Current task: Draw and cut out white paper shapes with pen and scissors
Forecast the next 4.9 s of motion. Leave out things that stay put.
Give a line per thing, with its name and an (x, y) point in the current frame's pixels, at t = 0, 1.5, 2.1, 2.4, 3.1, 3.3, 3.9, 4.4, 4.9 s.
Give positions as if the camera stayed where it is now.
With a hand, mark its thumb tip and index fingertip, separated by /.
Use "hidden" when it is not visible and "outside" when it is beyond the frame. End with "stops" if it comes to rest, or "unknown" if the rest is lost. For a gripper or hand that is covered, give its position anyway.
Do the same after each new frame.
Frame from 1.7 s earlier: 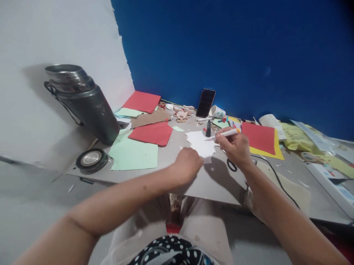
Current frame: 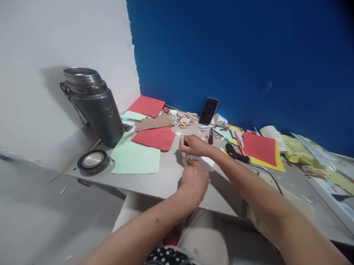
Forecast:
white marker with yellow end: (182, 144) (195, 143) (218, 141) (222, 140) (220, 142) (219, 142) (235, 133) (230, 133) hidden
left hand: (206, 178)/(199, 169) (202, 177)/(193, 170) (191, 160)/(190, 162) unknown
right hand: (182, 147)/(185, 147) (193, 146)/(193, 147) (215, 140)/(213, 143) (219, 139)/(217, 142) (216, 143)/(215, 145) (216, 142)/(215, 142) (231, 134)/(231, 129) (233, 139)/(232, 133) (230, 136)/(228, 135)

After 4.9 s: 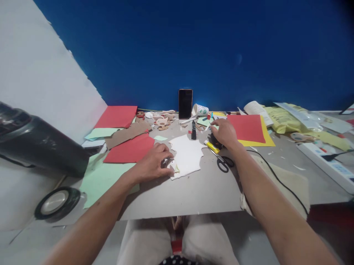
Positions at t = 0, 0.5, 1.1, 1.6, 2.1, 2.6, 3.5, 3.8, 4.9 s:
small white paper cutout: (174, 166) (175, 167) (161, 146) (157, 144) (158, 143) (158, 144) (155, 142) stops
red pen: (225, 130) (225, 130) (225, 130) (225, 130) (225, 130) (225, 124) (198, 137) (199, 138) (192, 143)
left hand: (175, 171)/(174, 161) (174, 171)/(173, 163) (164, 149)/(157, 145) (155, 140)/(153, 137) (157, 143)/(156, 146) (156, 141)/(156, 144) (162, 166)/(163, 171) (165, 163)/(166, 166) (169, 156)/(168, 156)
right hand: (212, 127)/(211, 125) (211, 129)/(209, 130) (214, 129)/(212, 131) (226, 128)/(226, 132) (237, 128)/(236, 131) (226, 128)/(228, 128) (194, 133)/(194, 140) (189, 139)/(191, 139) (181, 149)/(180, 152)

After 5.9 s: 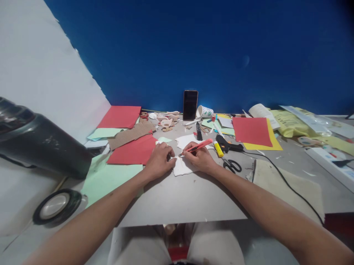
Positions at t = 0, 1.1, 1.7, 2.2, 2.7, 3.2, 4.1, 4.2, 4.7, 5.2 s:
right hand: (186, 153)/(185, 155) (187, 155)/(188, 157) (187, 156)/(189, 158) (189, 158)/(190, 159) (188, 158)/(190, 160) (188, 156)/(190, 159) (188, 157)/(190, 159) (188, 157)/(190, 159) (188, 158)/(190, 160) (189, 160)/(191, 161)

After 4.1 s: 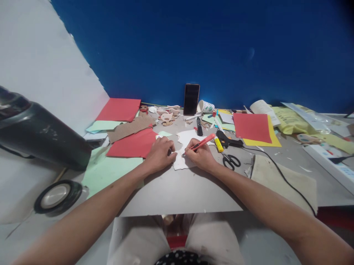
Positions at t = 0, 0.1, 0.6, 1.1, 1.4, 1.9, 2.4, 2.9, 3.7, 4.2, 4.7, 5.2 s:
right hand: (188, 151)/(190, 153) (188, 151)/(190, 154) (189, 152)/(190, 154) (189, 154)/(191, 155) (190, 152)/(191, 155) (189, 154)/(190, 156) (190, 155)/(191, 157) (190, 155)/(191, 157) (190, 154)/(191, 156) (190, 156)/(191, 158) stops

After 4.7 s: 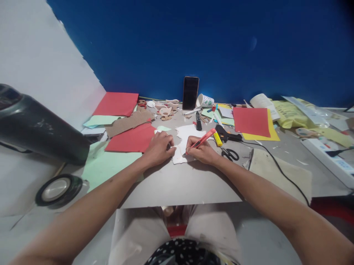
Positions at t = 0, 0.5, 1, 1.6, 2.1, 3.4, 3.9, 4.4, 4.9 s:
red pen: (199, 142) (197, 143) (199, 145) (198, 143) (199, 145) (192, 148) stops
left hand: (174, 148)/(171, 148) (177, 150)/(171, 148) (177, 151)/(172, 148) (178, 151)/(171, 148) (178, 151)/(172, 148) (171, 157)/(172, 154) stops
right hand: (188, 151)/(190, 152) (188, 153)/(189, 153) (188, 154)/(190, 155) (188, 153)/(190, 153) (189, 155)/(191, 155) (178, 159)/(180, 158) (178, 160)/(179, 158) (179, 158)/(180, 157) (180, 161)/(180, 160)

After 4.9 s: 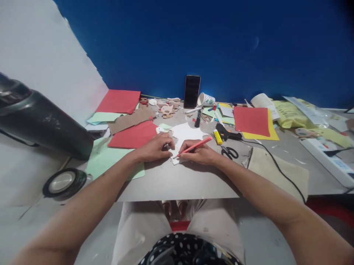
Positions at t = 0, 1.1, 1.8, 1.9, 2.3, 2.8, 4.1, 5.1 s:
red pen: (193, 147) (195, 145) (195, 144) (196, 145) (195, 146) (195, 142) (199, 143) (200, 140)
right hand: (181, 158)/(181, 156) (183, 156)/(183, 155) (184, 154)/(184, 153) (184, 155)/(184, 154) (183, 157)/(183, 156) (185, 153)/(186, 152) (188, 154)/(189, 154) (191, 152)/(193, 150)

